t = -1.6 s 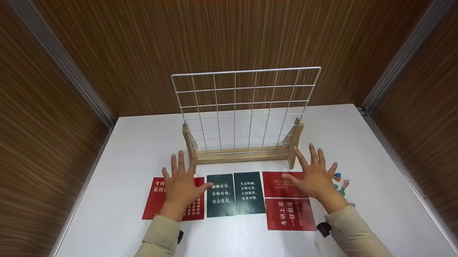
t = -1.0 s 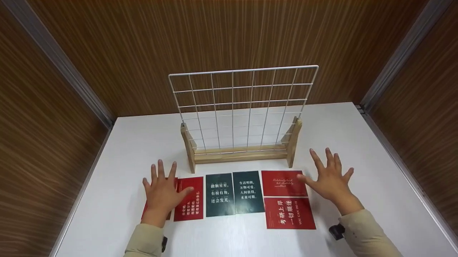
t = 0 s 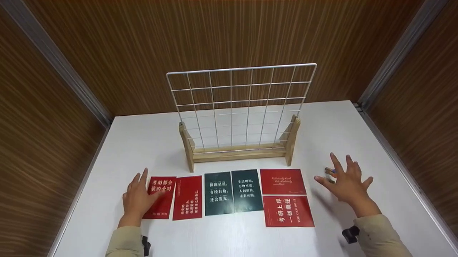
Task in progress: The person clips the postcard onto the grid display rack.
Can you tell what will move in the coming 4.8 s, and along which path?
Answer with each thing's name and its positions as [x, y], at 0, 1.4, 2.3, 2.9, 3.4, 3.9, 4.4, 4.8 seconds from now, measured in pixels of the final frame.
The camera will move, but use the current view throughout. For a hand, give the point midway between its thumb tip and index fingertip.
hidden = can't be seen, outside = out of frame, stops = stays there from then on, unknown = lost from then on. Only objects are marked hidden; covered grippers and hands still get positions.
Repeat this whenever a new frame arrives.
left hand: [159, 178] [151, 179] [153, 182] [153, 183] stops
right hand: [327, 164] [341, 169] [340, 173] [338, 174] [337, 175] [337, 175] [339, 173] [344, 172]

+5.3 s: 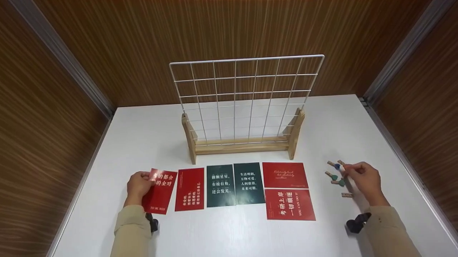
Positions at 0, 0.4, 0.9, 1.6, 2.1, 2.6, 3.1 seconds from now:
red postcard with large horizontal white Chinese heading: [159, 191] [157, 191] [155, 190] [153, 184] [158, 170] [161, 151] [168, 135]
wooden clothespin with orange heart: [343, 165] [343, 163] [343, 162] [344, 159] [342, 151] [342, 139] [344, 126]
left hand: [155, 176] [154, 176] [153, 175] [149, 167] [150, 155] [152, 136] [159, 119]
right hand: [350, 166] [349, 164] [349, 162] [350, 157] [348, 150] [349, 139] [350, 126]

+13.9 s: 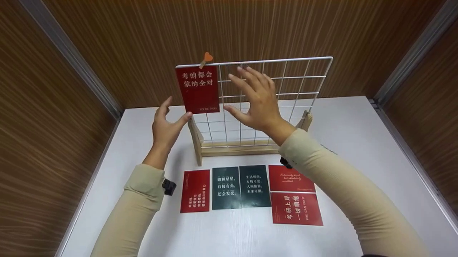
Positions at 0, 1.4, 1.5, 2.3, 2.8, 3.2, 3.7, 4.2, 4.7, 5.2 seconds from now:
left hand: [185, 104] [188, 143] [189, 147] [191, 166] [191, 173] stops
right hand: [231, 90] [267, 128] [270, 130] [288, 145] [303, 150] [315, 152] [330, 157] [346, 161] [352, 164] [350, 166]

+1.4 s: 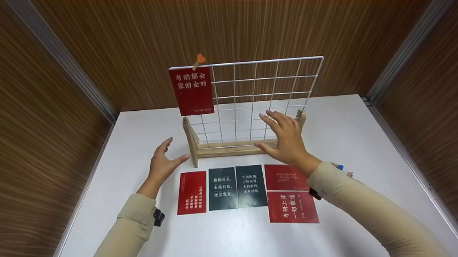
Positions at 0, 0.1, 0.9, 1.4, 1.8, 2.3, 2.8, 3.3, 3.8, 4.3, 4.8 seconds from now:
left hand: [184, 145] [185, 148] [187, 167] [187, 175] [187, 180] [186, 180] [184, 178] [185, 177] stops
right hand: [261, 128] [265, 130] [283, 145] [298, 148] [310, 150] [324, 155] [340, 158] [346, 161] [344, 163] [342, 164] [340, 165]

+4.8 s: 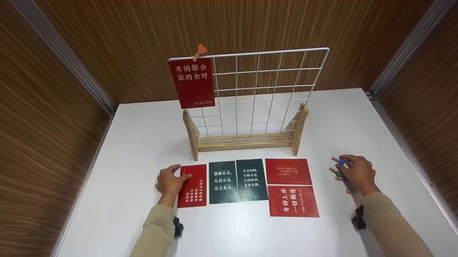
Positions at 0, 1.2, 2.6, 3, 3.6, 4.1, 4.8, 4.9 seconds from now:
red postcard with four sideways lines of white Chinese text: [192, 186] [193, 187] [192, 189] [193, 189] [194, 188] [203, 177] [221, 151] [223, 149]
wooden clothespin with blue heart: [339, 161] [340, 160] [336, 158] [336, 158] [334, 157] [333, 155] [331, 139] [331, 138]
left hand: [188, 168] [189, 169] [188, 171] [187, 171] [189, 168] [198, 158] [214, 131] [216, 129]
right hand: [342, 159] [342, 158] [339, 154] [337, 157] [336, 157] [337, 153] [335, 137] [335, 135]

